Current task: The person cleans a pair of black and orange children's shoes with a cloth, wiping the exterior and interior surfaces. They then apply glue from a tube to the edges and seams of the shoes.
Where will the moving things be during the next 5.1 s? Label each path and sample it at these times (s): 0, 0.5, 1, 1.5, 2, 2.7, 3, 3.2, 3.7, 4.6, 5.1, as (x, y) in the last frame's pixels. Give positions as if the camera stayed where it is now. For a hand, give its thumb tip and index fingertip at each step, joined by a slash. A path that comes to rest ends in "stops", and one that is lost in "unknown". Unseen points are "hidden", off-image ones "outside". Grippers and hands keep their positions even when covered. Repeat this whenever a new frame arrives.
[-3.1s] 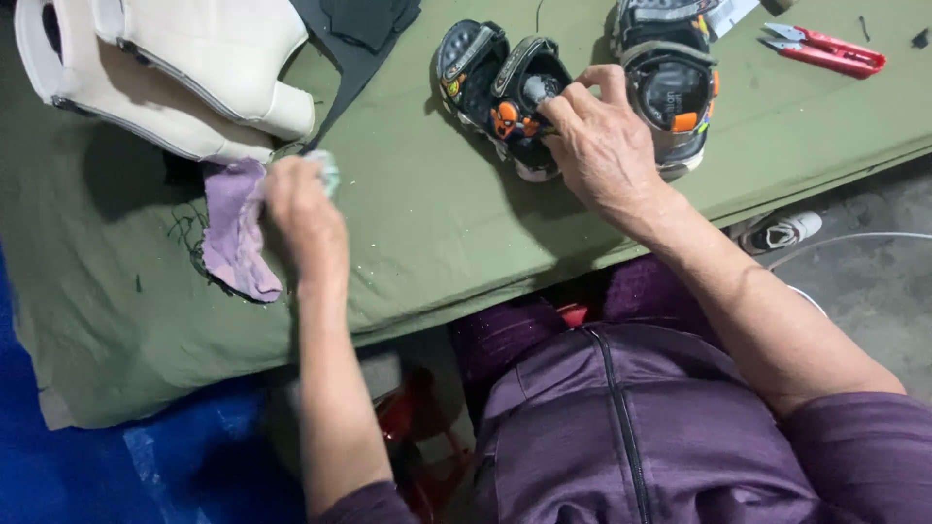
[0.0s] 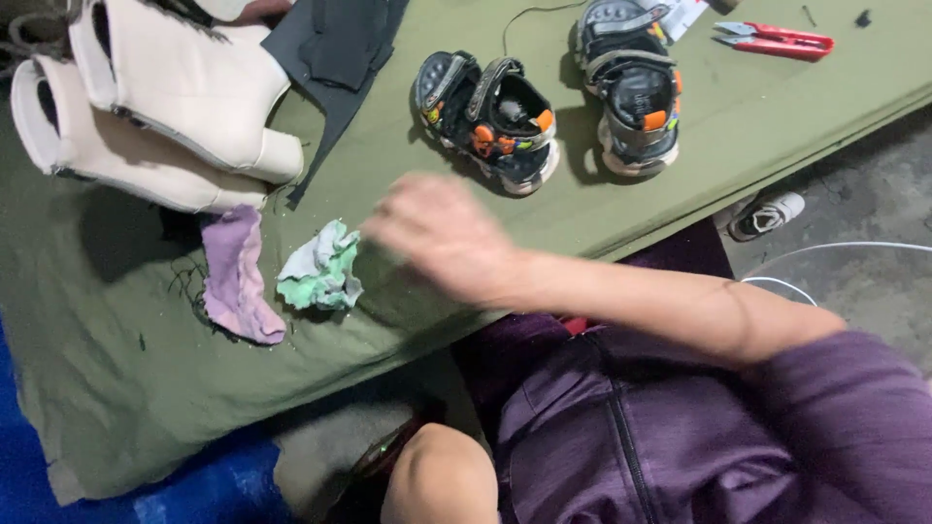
green and grey cloth: (320, 269) (346, 299) (544, 77) (544, 65) (505, 150) (517, 196) (485, 115) (506, 113) (530, 124) (436, 96) (580, 40)
black and orange child's sandal: (485, 124) (485, 124) (485, 124) (469, 147) (444, 138) (430, 134) (455, 119) (475, 123) (487, 126) (501, 151) (510, 137)
right hand: (380, 242)/(367, 224) (362, 293)/(366, 292) (553, 111)/(538, 63) (560, 101)/(537, 57) (528, 168)/(512, 165) (538, 220)/(505, 185) (507, 148)/(470, 94) (522, 139)/(506, 113) (524, 143)/(520, 122) (481, 91)/(462, 88) (593, 55)/(583, 42)

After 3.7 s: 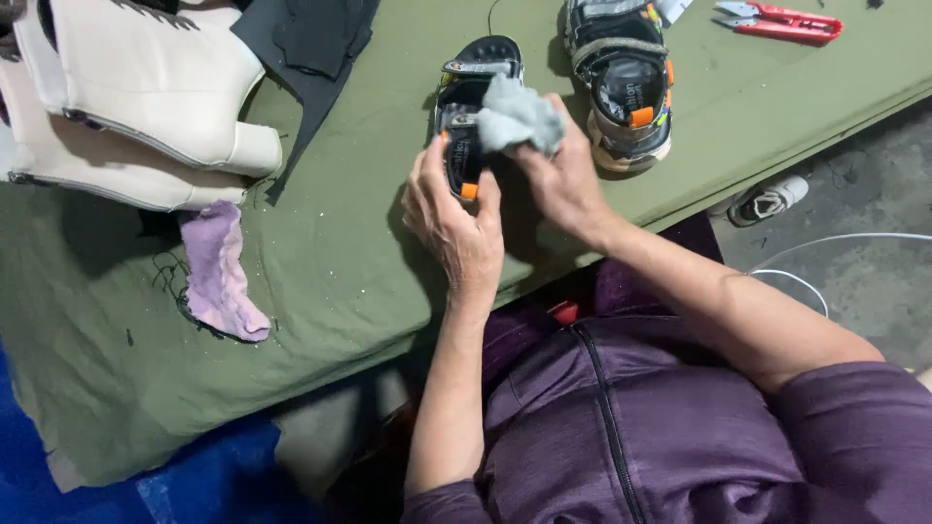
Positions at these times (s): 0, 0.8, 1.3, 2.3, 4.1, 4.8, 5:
green and grey cloth: (518, 116) (422, 80) (570, 24) (519, 184) (656, 12) (598, 92) (596, 74)
black and orange child's sandal: (475, 116) (489, 144) (501, 125) (498, 109) (399, 138) (406, 148) (406, 148)
black and orange child's sandal: (622, 79) (622, 79) (622, 79) (622, 79) (623, 78) (531, 128) (514, 133)
left hand: (484, 170)/(441, 139) (500, 181)/(466, 153) (456, 155)/(449, 124) (457, 153)/(475, 112) (385, 185)/(362, 137) (486, 136)/(529, 100) (470, 137)/(531, 107)
right hand: (513, 135)/(510, 112) (470, 74)/(450, 71) (588, 39)/(576, 26) (521, 197)/(523, 180) (637, 20)/outside (589, 118)/(591, 59) (588, 126)/(596, 47)

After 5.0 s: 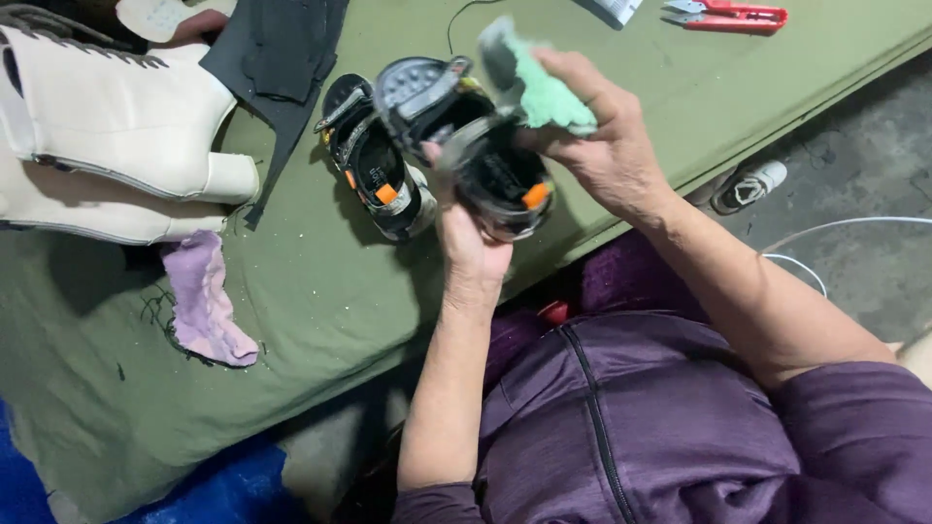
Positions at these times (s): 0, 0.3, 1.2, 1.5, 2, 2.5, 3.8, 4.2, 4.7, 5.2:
green and grey cloth: (536, 84) (533, 224) (523, 229) (511, 213) (478, 89) (518, 73) (563, 76) (563, 76) (563, 76) (535, 78)
black and orange child's sandal: (466, 146) (403, 143) (431, 130) (439, 128) (226, 173) (463, 110) (473, 89) stops
left hand: (425, 152)/(483, 118) (377, 155)/(423, 120) (404, 180)/(452, 130) (410, 162)/(427, 132) (229, 210)/(290, 142) (437, 94)/(442, 97) (462, 394)/(433, 402) (454, 340)/(458, 366) (425, 322)/(422, 338) (494, 116)/(387, 75)
right hand: (533, 134)/(531, 59) (555, 261)/(522, 213) (483, 240)/(451, 173) (482, 218)/(452, 154) (469, 129)/(473, 55) (528, 120)/(514, 94) (646, 234)/(654, 238) (607, 232)/(634, 241) (653, 203)/(656, 211) (551, 105)/(553, 87)

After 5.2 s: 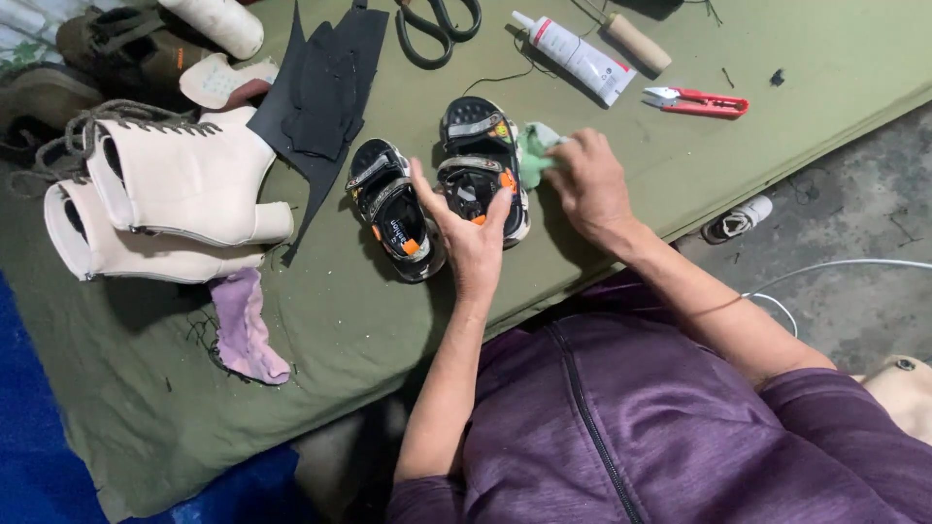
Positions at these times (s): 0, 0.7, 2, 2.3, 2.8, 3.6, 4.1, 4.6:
green and grey cloth: (537, 151) (503, 132) (517, 72) (480, 126) (476, 173) (535, 148) (628, 160) (628, 160)
black and orange child's sandal: (482, 169) (484, 169) (493, 150) (491, 136) (484, 139) (475, 149) (481, 145) (493, 166)
left hand: (503, 191)/(417, 159) (498, 198)/(456, 179) (495, 189)/(466, 157) (487, 188)/(470, 156) (484, 184)/(465, 162) (452, 194)/(443, 170) (461, 185)/(446, 159) (447, 187)/(468, 166)
right hand: (551, 171)/(552, 158) (506, 135)/(508, 120) (529, 96)/(521, 40) (485, 148)/(470, 135) (489, 169)/(475, 159) (552, 157)/(538, 152) (503, 188)/(498, 140) (502, 167)/(491, 155)

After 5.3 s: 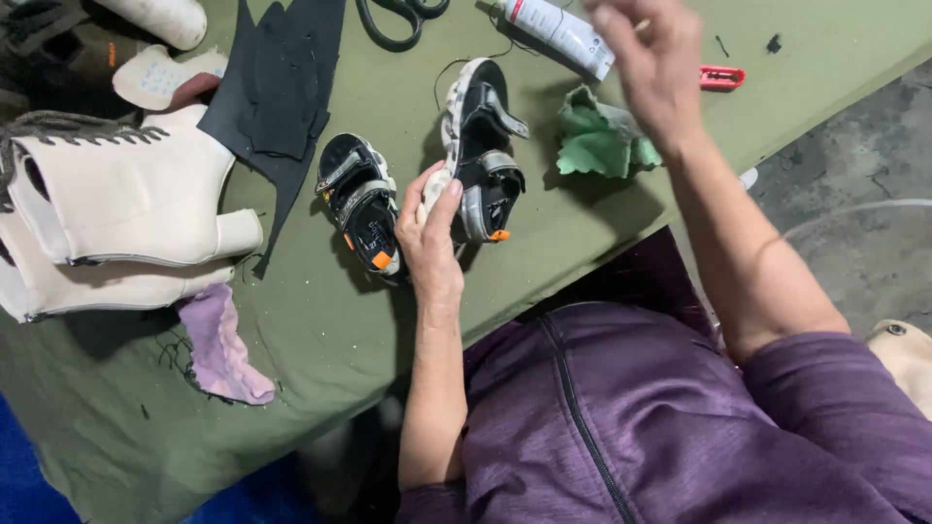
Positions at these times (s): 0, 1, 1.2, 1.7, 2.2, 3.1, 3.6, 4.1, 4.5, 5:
black and orange child's sandal: (479, 150) (503, 160) (523, 155) (523, 155) (523, 155) (467, 209) (451, 206) stops
white and red glue tube: (559, 31) (636, 44) (642, 32) (690, 1) outside (547, 136) (517, 258) (523, 339) (522, 343) (584, 312)
small white tube cap: hidden hidden hidden hidden hidden (509, 38) (457, 226) (463, 323) (384, 341) (424, 319)
piece of black thread: (469, 60) (545, 109) (560, 118) (564, 51) hidden hidden hidden hidden hidden hidden
left hand: (455, 185)/(443, 165) (501, 178)/(444, 124) (542, 111)/(506, 51) outside/(559, 12) outside (458, 215)/(480, 179) (479, 247)/(481, 215) (478, 325)/(482, 311) (404, 333)/(414, 333) (431, 317)/(423, 310)
right hand: (586, 23)/(579, 19) (615, 30)/(610, 25) (625, 32)/(611, 5) (667, 38)/outside outside (575, 138)/(534, 122) (546, 233)/(503, 247) (527, 314)/(518, 354) (541, 341)/(521, 360) (594, 314)/(564, 282)

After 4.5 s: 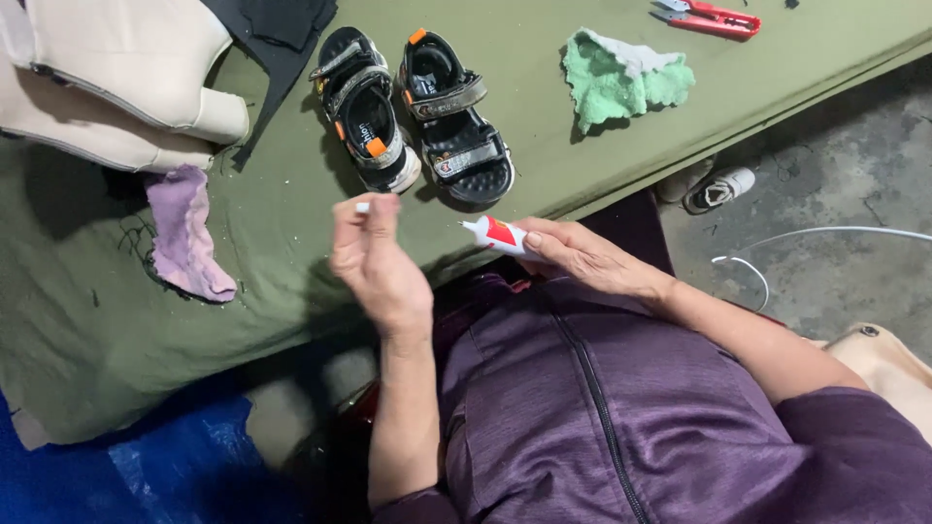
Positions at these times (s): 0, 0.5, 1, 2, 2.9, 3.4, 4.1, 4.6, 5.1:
black and orange child's sandal: (454, 119) (454, 119) (454, 119) (454, 119) (487, 105) (483, 92) (493, 93) (506, 97) (507, 96)
white and red glue tube: (505, 237) (573, 222) (587, 147) (529, 133) outside outside (613, 19) (610, 24) (602, 26)
small white tube cap: (363, 208) (406, 213) (407, 203) hidden (410, 199) stops
left hand: (385, 198)/(396, 204) (415, 206)/(409, 201) (414, 207)/(397, 201) (490, 130)/(466, 99) (489, 71)/(479, 49) (484, 48)/(472, 53) (483, 53)/(472, 44) (496, 65)/(489, 48) (496, 63)/(487, 48)
right hand: (526, 238)/(501, 262) (583, 227)/(557, 195) (602, 131)/(573, 106) (576, 164)/(548, 111) outside outside (578, 29)/(589, 15) (572, 32)/(584, 18) (561, 30)/(565, 31)

